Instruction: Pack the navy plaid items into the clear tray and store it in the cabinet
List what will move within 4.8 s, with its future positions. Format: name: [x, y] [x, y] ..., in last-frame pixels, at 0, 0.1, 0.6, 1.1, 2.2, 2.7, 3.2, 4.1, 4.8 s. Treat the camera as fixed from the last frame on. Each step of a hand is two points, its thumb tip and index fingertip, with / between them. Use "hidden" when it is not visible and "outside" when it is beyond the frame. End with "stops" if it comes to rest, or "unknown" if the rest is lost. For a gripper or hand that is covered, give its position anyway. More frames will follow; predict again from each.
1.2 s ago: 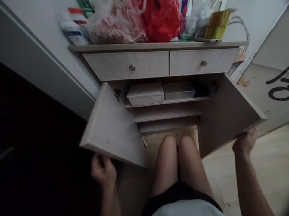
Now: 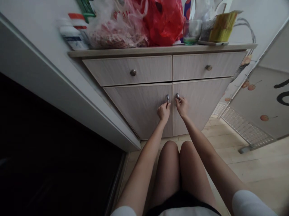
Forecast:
left wooden cabinet door: [144, 109] [144, 109] [144, 109] [144, 109] [144, 109] [144, 109] [144, 109] [144, 114] [135, 122]
right wooden cabinet door: [197, 105] [197, 105] [198, 105] [198, 105] [198, 105] [198, 105] [198, 105] [200, 108] [210, 110]
left hand: [169, 104]/[169, 106] [170, 103]/[170, 105] [170, 102]/[170, 103] [168, 106]/[169, 104] [158, 91]/[165, 104] [159, 96]/[165, 108] [166, 96]/[167, 105] [166, 113]/[168, 115] [143, 141]/[146, 140]

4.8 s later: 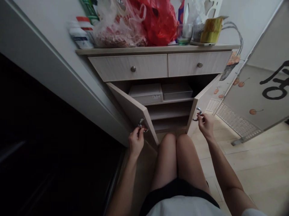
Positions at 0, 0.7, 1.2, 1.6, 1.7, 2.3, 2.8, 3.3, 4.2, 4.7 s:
left wooden cabinet door: [135, 114] [111, 132] [101, 132] [92, 131] stops
right wooden cabinet door: [202, 103] [226, 115] [234, 115] [236, 112] stops
clear plastic tray: [177, 91] [177, 91] [177, 91] [177, 91] [177, 91] [177, 91] [177, 91] [179, 96] [174, 129] [173, 128]
left hand: [142, 128]/[144, 128] [97, 152]/[96, 153] unknown
right hand: [198, 115]/[197, 116] [241, 127]/[241, 128] [259, 122]/[264, 125] unknown

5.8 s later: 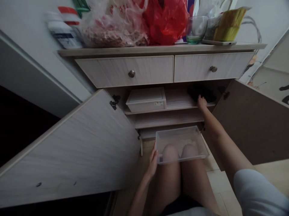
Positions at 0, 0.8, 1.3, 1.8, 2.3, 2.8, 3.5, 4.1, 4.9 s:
navy plaid folded umbrella: [196, 94] [183, 139] [179, 138] [181, 135] stops
dark plaid folded umbrella: hidden [204, 95] [204, 95] [204, 95] [203, 94] [194, 98] [183, 126] [180, 145] [182, 144]
right hand: [198, 102]/[199, 97] [198, 138]/[192, 132] [191, 138]/[186, 133] [199, 107]/[199, 104] [204, 99]/[203, 98] [199, 104]/[204, 98] [197, 130]/[194, 123] [193, 145]/[188, 141] [195, 118]/[194, 114]

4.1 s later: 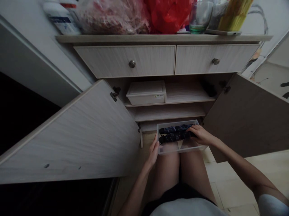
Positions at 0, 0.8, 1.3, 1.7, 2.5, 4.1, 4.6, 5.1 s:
navy plaid folded umbrella: [177, 129] [177, 129] [177, 129] [177, 129] [177, 129] [177, 129] [177, 129] [184, 127]
dark plaid folded umbrella: [178, 137] [180, 136] [180, 136] [180, 136] [180, 136] [180, 136] [180, 136] [184, 134]
blue plaid folded umbrella: [208, 88] [208, 88] [206, 89] [204, 90] [191, 135] [184, 144] stops
left hand: [159, 139]/[158, 132] [159, 139]/[157, 133] [158, 139]/[159, 134] [158, 139]/[160, 134] [159, 139]/[158, 133] [132, 99]/[127, 98] unknown
right hand: [192, 137]/[186, 133] [194, 112]/[194, 108] unknown

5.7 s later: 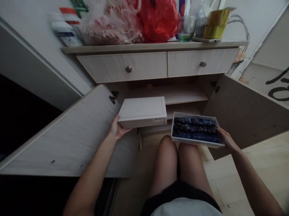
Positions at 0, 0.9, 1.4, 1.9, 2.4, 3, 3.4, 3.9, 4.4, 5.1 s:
clear plastic tray: [196, 129] [192, 123] [193, 122] hidden hidden hidden hidden hidden hidden hidden
white storage box: [143, 112] [153, 123] [165, 124] [170, 123] [171, 104] [168, 96] [168, 95] [167, 92] [166, 89] [166, 89]
navy plaid folded umbrella: [194, 121] [192, 115] [192, 114] hidden hidden hidden hidden hidden hidden hidden
dark plaid folded umbrella: [195, 129] [193, 122] [193, 121] hidden hidden hidden hidden hidden hidden hidden
blue plaid folded umbrella: [197, 137] [196, 129] [195, 129] hidden hidden hidden hidden hidden hidden hidden
left hand: [120, 116]/[127, 116] [127, 130]/[134, 128] [138, 130]/[144, 128] [144, 132]/[150, 130] [159, 115]/[156, 113] [157, 103]/[151, 100] [164, 107]/[160, 98] [163, 100]/[160, 91] [163, 95]/[160, 88] [162, 93]/[160, 86]
right hand: [216, 128]/[211, 126] [209, 119]/[206, 117] [195, 117]/[192, 116] [194, 123]/[188, 118] [188, 102]/[186, 99] [185, 93]/[188, 90] [176, 105]/[175, 97] [173, 98]/[174, 90] [173, 93]/[173, 87] [172, 91]/[172, 85]

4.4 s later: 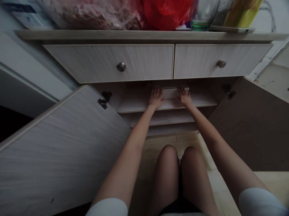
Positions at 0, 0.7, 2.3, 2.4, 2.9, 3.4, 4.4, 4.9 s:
left wooden cabinet door: [61, 156] [61, 156] [83, 154] [93, 152] [126, 130] [139, 117] [137, 111] [138, 111]
right wooden cabinet door: [255, 125] [255, 125] [249, 128] [246, 129] [225, 119] [207, 112] [202, 106] [203, 106]
white storage box: [170, 92] [169, 91] [196, 128] [196, 128] [196, 128] [196, 128] hidden hidden
left hand: [165, 98]/[162, 89] [165, 95]/[162, 87] [52, 206]/[59, 192] [66, 204]/[67, 205] [131, 161]/[131, 157] [165, 122]/[165, 121] [169, 104]/[169, 106] [169, 103]/[169, 104]
right hand: [177, 96]/[177, 89] [176, 94]/[176, 86] outside [288, 165]/[284, 163] [233, 149]/[231, 146] [192, 121]/[192, 122] [177, 102]/[178, 103] [176, 100]/[178, 102]

